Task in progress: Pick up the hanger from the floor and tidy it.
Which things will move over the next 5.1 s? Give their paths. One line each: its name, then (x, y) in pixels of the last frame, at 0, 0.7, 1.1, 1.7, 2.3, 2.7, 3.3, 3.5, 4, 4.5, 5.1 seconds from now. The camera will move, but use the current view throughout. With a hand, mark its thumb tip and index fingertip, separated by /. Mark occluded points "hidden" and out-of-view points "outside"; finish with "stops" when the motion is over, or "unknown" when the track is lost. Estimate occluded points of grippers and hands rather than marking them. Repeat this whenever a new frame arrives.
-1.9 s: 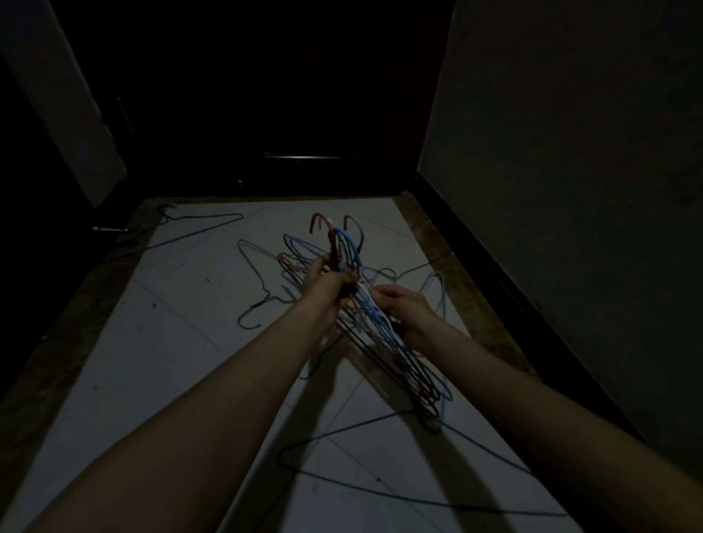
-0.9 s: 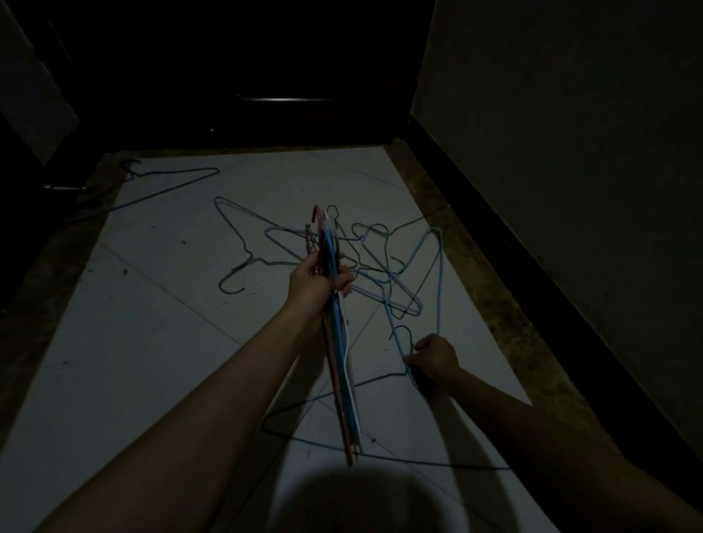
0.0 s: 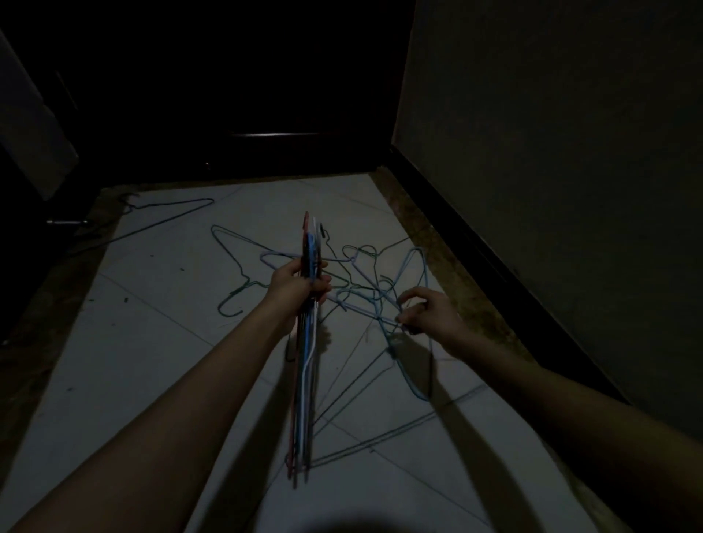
bunch of multicolored hangers: (306, 330) (301, 332) (313, 324) (309, 312) (310, 304) (300, 290) (264, 274) (252, 269) (282, 296) (271, 286) (265, 254)
dark teal wire hanger: (390, 390) (312, 350) (314, 329) hidden hidden hidden hidden hidden hidden hidden hidden
lavender hanger: (346, 286) (346, 286) (346, 286) (346, 286) (342, 282) (331, 239) (342, 233) (340, 265) (333, 282) (316, 302) (315, 319)
left hand: (328, 288)/(327, 267) (314, 287)/(311, 266) (326, 286)/(316, 264) (314, 277)/(303, 266) (313, 272)/(308, 264) (301, 256)/(295, 244) (259, 226)/(248, 212) (254, 220)/(248, 205) (288, 258)/(282, 244) (275, 240)/(266, 222) (277, 212)/(267, 196)
right hand: (401, 319)/(400, 308) (321, 269)/(318, 262) (318, 261)/(311, 251) (373, 305)/(377, 294) (382, 304)/(380, 302) (388, 280)/(379, 278) (431, 242)/(420, 230) (433, 255)/(425, 246) (415, 258)/(406, 256) (408, 270)/(400, 269) (397, 265)/(388, 265)

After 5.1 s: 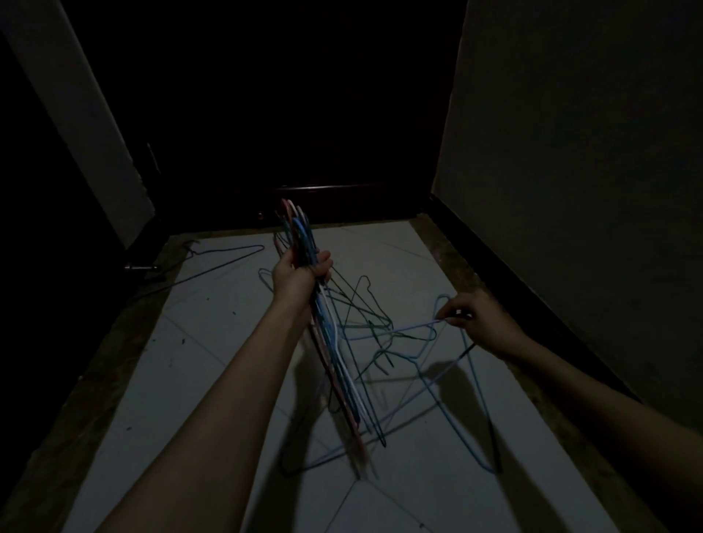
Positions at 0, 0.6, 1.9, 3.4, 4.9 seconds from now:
bunch of multicolored hangers: (317, 308) (302, 330) (244, 308) (300, 316) (290, 340)
lavender hanger: (362, 374) (351, 385) (314, 316) (381, 357) (399, 300)
left hand: (331, 268)/(321, 253) (306, 288)/(298, 272) (246, 248)/(245, 228) (323, 271)/(320, 260) (292, 290)/(282, 280)
right hand: (446, 320)/(437, 320) (441, 323)/(433, 323) (431, 266)/(421, 267) (382, 253)/(381, 252) (396, 228)/(388, 225)

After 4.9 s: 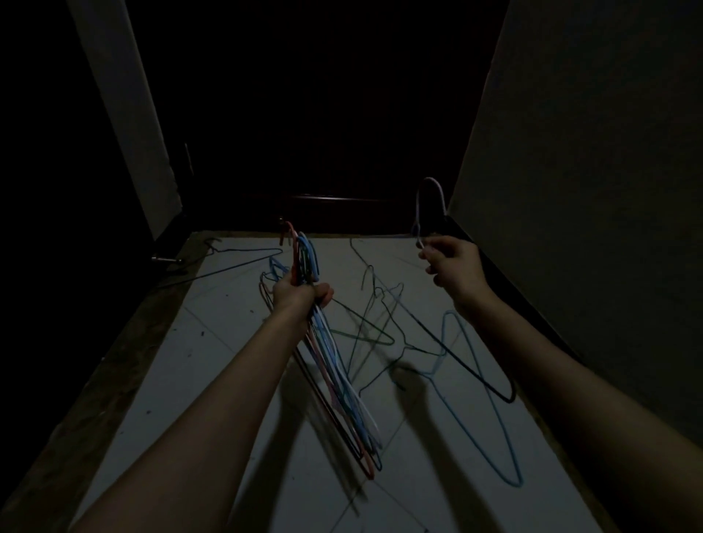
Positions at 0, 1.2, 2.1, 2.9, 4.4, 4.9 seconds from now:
bunch of multicolored hangers: (319, 339) (350, 361) (372, 368) (364, 345) (352, 344) (341, 356)
lavender hanger: (434, 308) (451, 305) (454, 354) (394, 338) hidden hidden
left hand: (323, 292)/(316, 282) (357, 324)/(348, 312) (383, 336)/(369, 323) (366, 301)/(372, 285) (361, 308)/(359, 301) (346, 315)/(346, 310)
right hand: (428, 244)/(419, 241) (450, 261)/(435, 259) (450, 309)/(438, 312) (388, 293)/(384, 291) (386, 365)/(397, 370) (393, 350)/(392, 344)

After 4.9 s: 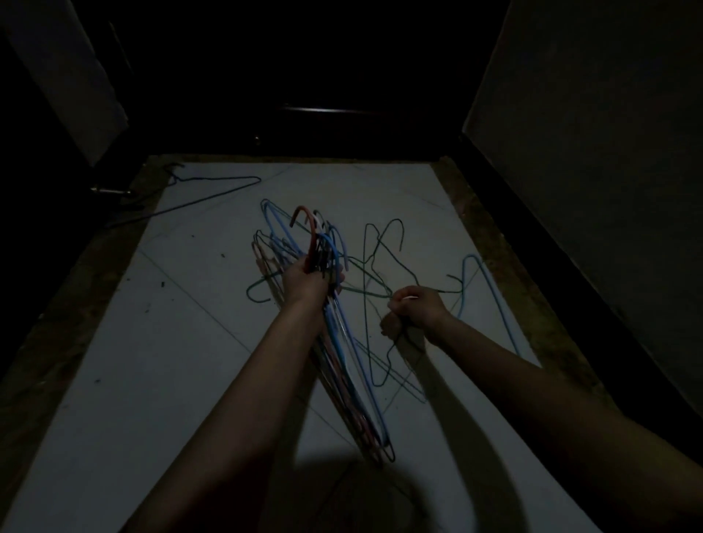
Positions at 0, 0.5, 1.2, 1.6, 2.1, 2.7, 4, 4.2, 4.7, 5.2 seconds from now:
bunch of multicolored hangers: (327, 319) (325, 310) (362, 306) (391, 306) (386, 319) (342, 325) (315, 320) stops
dark green wire hanger: (373, 313) (360, 295) hidden hidden hidden hidden hidden hidden hidden hidden
light blue hanger: (478, 335) (478, 335) (478, 335) (478, 335) (478, 348) (455, 389) (345, 316) hidden hidden hidden
left hand: (333, 268)/(334, 261) (331, 268)/(319, 244) (370, 259)/(361, 239) (397, 271)/(386, 247) (392, 279)/(391, 261) (347, 280)/(346, 257) (321, 261)/(316, 246) (323, 262)/(319, 245) (328, 280)/(324, 260) (330, 280)/(325, 259)
right hand: (393, 309)/(391, 302) (372, 288)/(370, 290) (428, 308)/(426, 304) (466, 348)/(464, 336) (441, 348)/(444, 341) (441, 336)/(447, 328) (351, 257)/(349, 252) (383, 317)/(388, 311) (383, 332)/(404, 336) (430, 330)/(426, 326)

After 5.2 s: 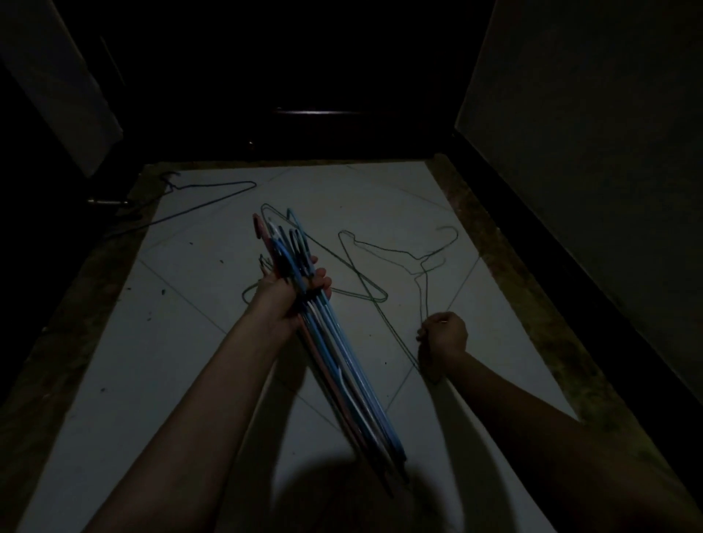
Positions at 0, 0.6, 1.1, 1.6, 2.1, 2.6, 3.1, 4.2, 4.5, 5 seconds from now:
bunch of multicolored hangers: (319, 322) (313, 313) (298, 293) (248, 272) (154, 265) (153, 238) (165, 265) (185, 270) (157, 259) (157, 252)
thin green wire hanger: (398, 288) (399, 248) (375, 221) (273, 233) (197, 235) hidden hidden hidden hidden hidden
green wire hanger: (316, 266) (316, 266) (316, 266) (316, 266) (316, 266) (316, 266) (316, 266) (97, 192) outside (73, 190)
left hand: (326, 282)/(320, 262) (295, 263)/(295, 240) (282, 236)/(283, 218) (223, 219)/(222, 193) (116, 208)/(95, 175) (130, 175)/(137, 171) (149, 219)/(158, 209) (176, 228)/(180, 221) (139, 221)/(140, 212) (130, 215)/(123, 210)
right hand: (430, 327)/(425, 323) (443, 271)/(430, 266) (407, 245)/(394, 240) (300, 258)/(277, 254) (216, 252)/(189, 254) (228, 234)/(219, 229) (281, 272)/(287, 261) (196, 222)/(197, 219) (136, 212)/(133, 210) (151, 213)/(149, 214)

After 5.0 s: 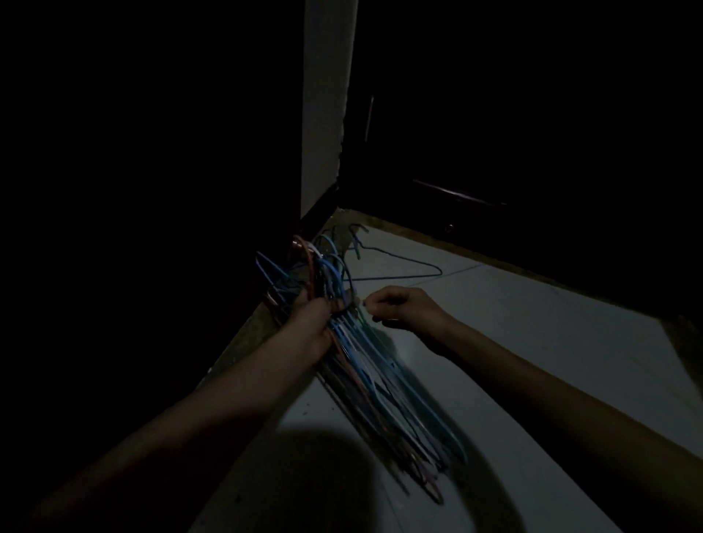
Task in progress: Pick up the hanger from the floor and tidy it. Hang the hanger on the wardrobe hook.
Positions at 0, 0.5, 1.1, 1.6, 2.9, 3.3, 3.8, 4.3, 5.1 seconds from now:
bunch of multicolored hangers: (351, 349) (369, 340) (361, 338) (361, 372) (400, 316) (401, 309) (434, 254) outside hidden
green wire hanger: (379, 346) (404, 326) (398, 326) hidden hidden hidden hidden hidden hidden
dark purple hanger: (366, 265) (366, 265) (380, 274) (431, 375) (418, 289) (422, 281) (442, 223) outside hidden
left hand: (346, 300)/(336, 285) (358, 295)/(355, 284) (359, 299)/(357, 291) (360, 324)/(365, 316) (390, 258)/(380, 248) (406, 257)/(391, 237) (450, 223)/(436, 181) outside unknown
right hand: (369, 309)/(367, 310) (376, 300)/(390, 275) (381, 311)/(398, 278) (446, 387)/(459, 361) (440, 283)/(430, 278) (433, 269)/(427, 269) (462, 271)/(467, 215) outside unknown

